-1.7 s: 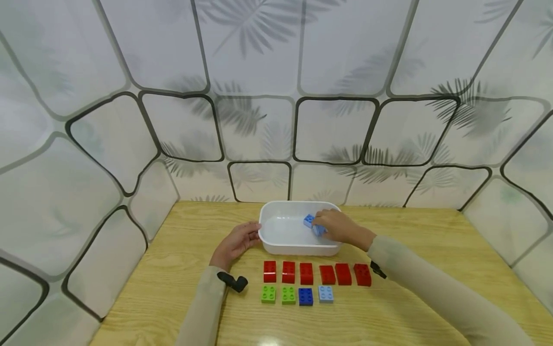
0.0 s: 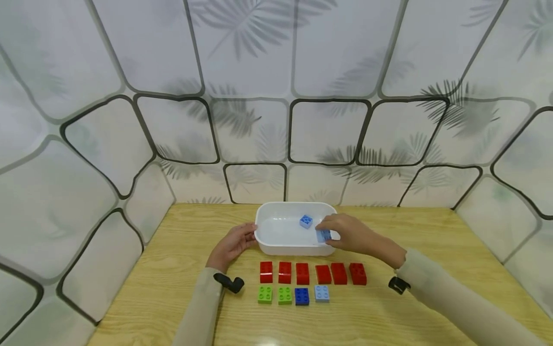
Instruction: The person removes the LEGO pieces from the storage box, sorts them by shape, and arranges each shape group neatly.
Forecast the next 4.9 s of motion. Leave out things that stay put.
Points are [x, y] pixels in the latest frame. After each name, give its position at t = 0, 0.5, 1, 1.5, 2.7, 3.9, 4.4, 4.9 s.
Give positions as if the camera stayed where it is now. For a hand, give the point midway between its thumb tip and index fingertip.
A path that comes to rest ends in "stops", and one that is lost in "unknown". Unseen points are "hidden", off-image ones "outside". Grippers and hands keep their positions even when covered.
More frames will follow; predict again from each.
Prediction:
light blue square LEGO brick: [323, 235] [327, 254] [334, 273] [337, 285] [341, 292] stops
right hand: [321, 237] [324, 256] [330, 275] [333, 286] [333, 293] [318, 247] [312, 218] [310, 218]

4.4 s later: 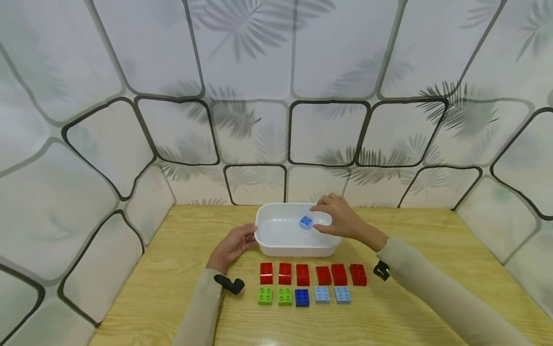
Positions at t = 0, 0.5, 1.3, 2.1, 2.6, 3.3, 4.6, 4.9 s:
light blue square LEGO brick: [306, 223] [306, 223] [305, 224] [303, 226] [309, 222] [331, 228] [360, 285] [361, 288]
right hand: [312, 219] [310, 218] [302, 225] [303, 223] [309, 222] [329, 228] [357, 283] [359, 286]

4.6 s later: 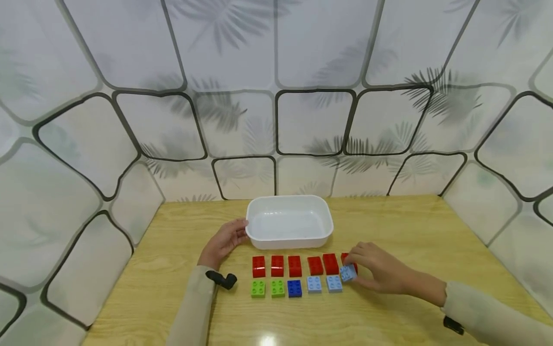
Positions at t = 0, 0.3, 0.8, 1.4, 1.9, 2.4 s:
right hand: [346, 272] [347, 274] [351, 277] [350, 281] stops

